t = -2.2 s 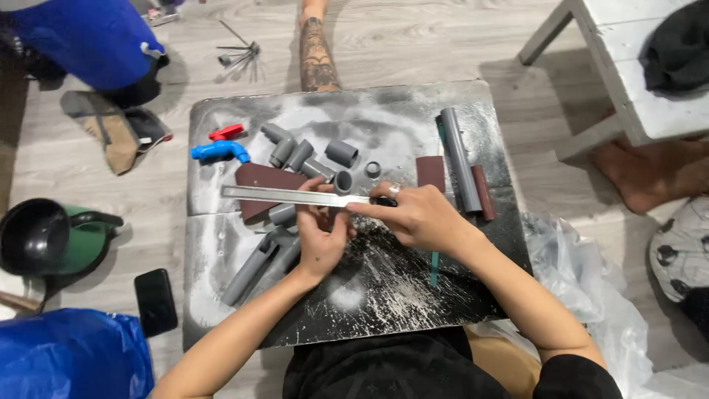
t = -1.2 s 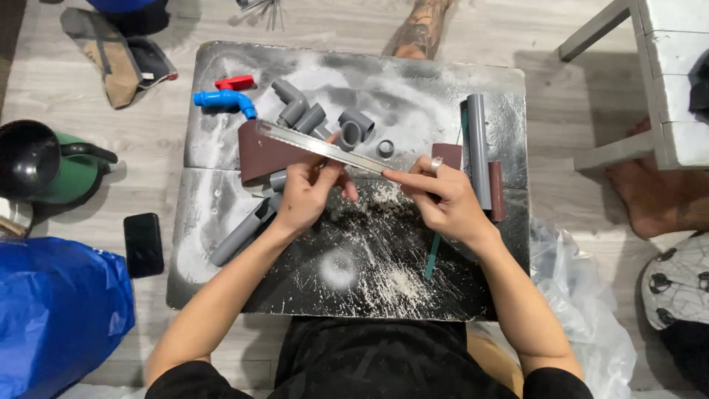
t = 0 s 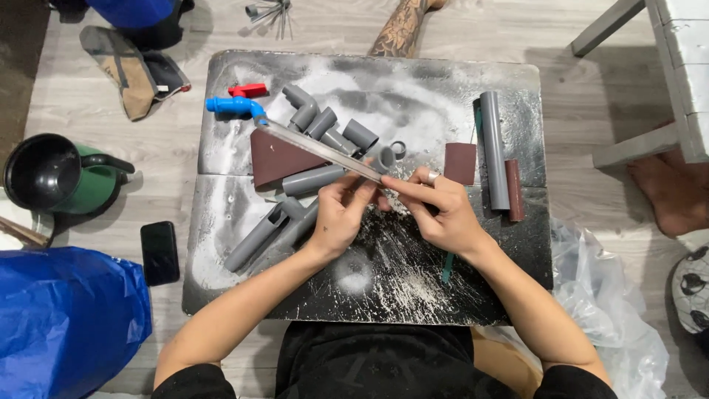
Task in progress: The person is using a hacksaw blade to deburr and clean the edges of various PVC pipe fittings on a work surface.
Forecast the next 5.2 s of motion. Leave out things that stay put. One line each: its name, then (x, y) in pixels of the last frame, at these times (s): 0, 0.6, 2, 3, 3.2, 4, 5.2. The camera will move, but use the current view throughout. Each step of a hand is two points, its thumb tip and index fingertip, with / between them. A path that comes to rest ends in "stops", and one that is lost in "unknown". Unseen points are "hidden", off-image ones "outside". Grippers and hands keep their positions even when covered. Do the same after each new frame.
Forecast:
short grey PVC pipe: (373, 170) (339, 148) (312, 133) (348, 149) (322, 139) (320, 135) (346, 146)
left hand: (375, 179)/(385, 169) (339, 160)/(351, 149) (309, 145)/(322, 137) (341, 162)/(351, 152) (317, 153)/(332, 149) (313, 149)/(323, 135) (345, 160)/(347, 144)

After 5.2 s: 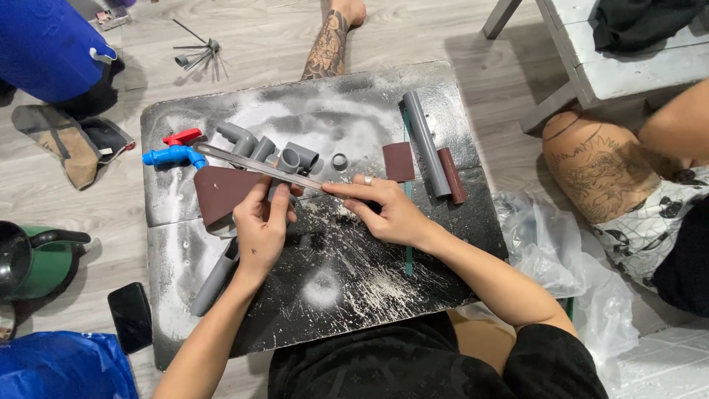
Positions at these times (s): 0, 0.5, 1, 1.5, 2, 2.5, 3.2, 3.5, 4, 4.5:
short grey PVC pipe: (282, 172) (284, 174) (296, 178) (308, 182) stops
left hand: (283, 186)/(284, 170) (282, 187)/(286, 174) (299, 192)/(302, 180) (312, 196)/(312, 177) (310, 198)/(309, 172) stops

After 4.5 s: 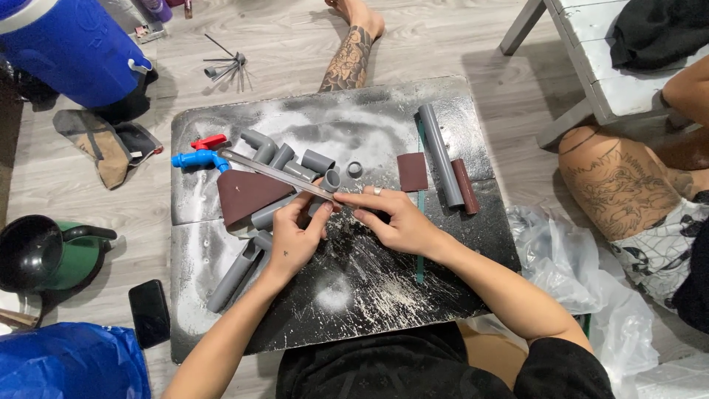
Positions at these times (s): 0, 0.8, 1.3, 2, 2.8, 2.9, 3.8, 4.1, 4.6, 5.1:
hacksaw blade with black handle: (292, 181) (292, 178) (285, 193) (290, 189) (286, 182) (281, 186) (288, 193) stops
short grey PVC pipe: (326, 188) (325, 189) (321, 192) (321, 199) (319, 191) stops
right hand: (359, 210)/(338, 198) (359, 210)/(341, 197) (354, 213)/(336, 201) (352, 220)/(334, 206) (350, 217)/(332, 199) (351, 221)/(332, 201) (356, 225)/(348, 206) (360, 222)/(353, 204) (361, 222)/(358, 208) (358, 224)/(359, 210)

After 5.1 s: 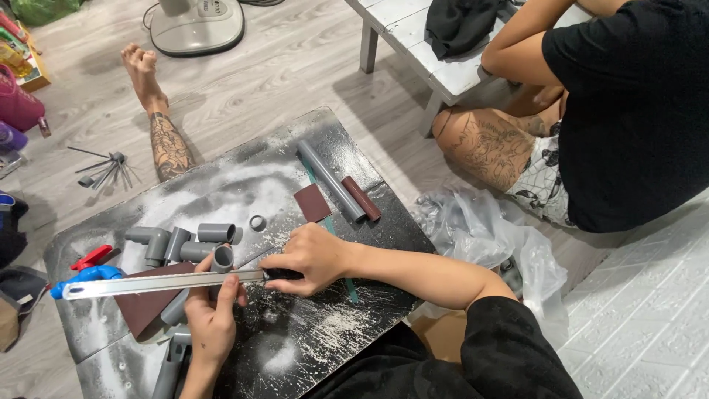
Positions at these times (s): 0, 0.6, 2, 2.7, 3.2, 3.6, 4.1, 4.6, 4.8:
hacksaw blade with black handle: (185, 280) (171, 288) (173, 260) (170, 268) (174, 267) (177, 262) (166, 263) (169, 270) (168, 270)
short grey PVC pipe: (219, 268) (217, 270) (209, 263) (191, 267) (181, 268) (203, 270) (200, 272) (137, 271) (140, 270)
left hand: (233, 280)/(223, 251) (231, 279)/(221, 253) (212, 271)/(214, 256) (190, 276)/(190, 260) (182, 276)/(188, 263) (206, 274)/(209, 263) (203, 277)/(207, 263) (139, 281)/(140, 267) (140, 281)/(140, 265)
right hand: (270, 280)/(268, 266) (269, 277)/(235, 273) (256, 275)/(222, 263) (255, 273)/(222, 267) (254, 276)/(226, 269) (255, 274)/(224, 269) (252, 277)/(224, 272) (256, 272)/(227, 270) (257, 272)/(227, 270)

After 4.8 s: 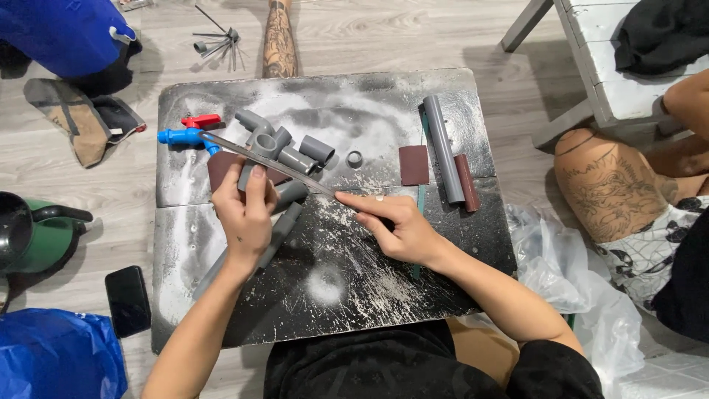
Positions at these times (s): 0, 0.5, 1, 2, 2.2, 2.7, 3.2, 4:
hacksaw blade with black handle: (287, 170) (288, 168) (289, 168) (286, 166) (284, 167) (288, 167) (285, 167) (364, 175)
short grey PVC pipe: (256, 157) (261, 155) (264, 153) (288, 177) (273, 160) (283, 161) (292, 192) (361, 199)
left hand: (256, 167)/(255, 152) (259, 165)/(259, 151) (268, 163)/(266, 138) (293, 179)/(304, 175) (275, 175)/(277, 159) (277, 171)/(282, 161) (307, 188)/(315, 205) (370, 204)/(359, 188)
right hand: (361, 210)/(338, 195) (360, 209)/(337, 194) (361, 211)/(338, 196) (359, 209)/(336, 192) (359, 210)/(336, 193) (362, 209)/(338, 192) (359, 212)/(336, 193) (399, 215)/(404, 209)

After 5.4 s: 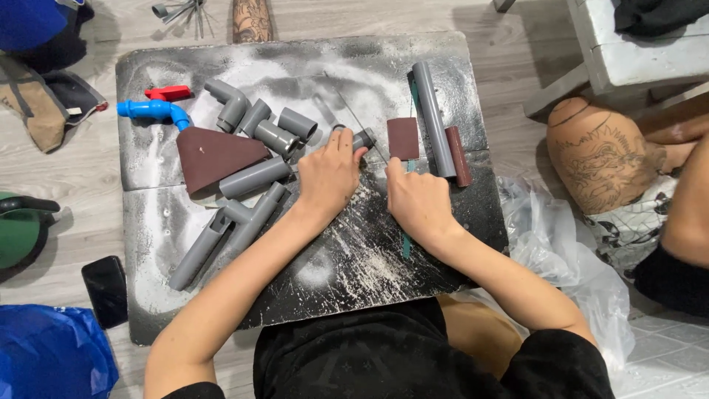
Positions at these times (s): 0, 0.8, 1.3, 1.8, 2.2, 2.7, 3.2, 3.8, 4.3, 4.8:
hacksaw blade with black handle: (367, 135) (371, 141) (376, 149) (366, 123) (372, 138) (359, 122) (354, 118) (350, 128) (355, 134) (354, 128)
left hand: (365, 145)/(346, 137) (362, 145)/(345, 138) (365, 148)/(349, 139) (373, 149)/(353, 143) (370, 149)/(354, 142) (368, 150)/(352, 143) (364, 150)/(347, 137) (362, 154)/(339, 151) (364, 154)/(341, 152) (367, 153)/(343, 146)
right hand: (392, 173)/(401, 182) (396, 183)/(402, 185) (405, 193)/(410, 195) (394, 165)/(398, 168) (399, 176)/(403, 174) (390, 168)/(394, 169) (379, 165)/(389, 171) (376, 168)/(386, 170) (378, 164)/(386, 167) (382, 168)/(387, 164)

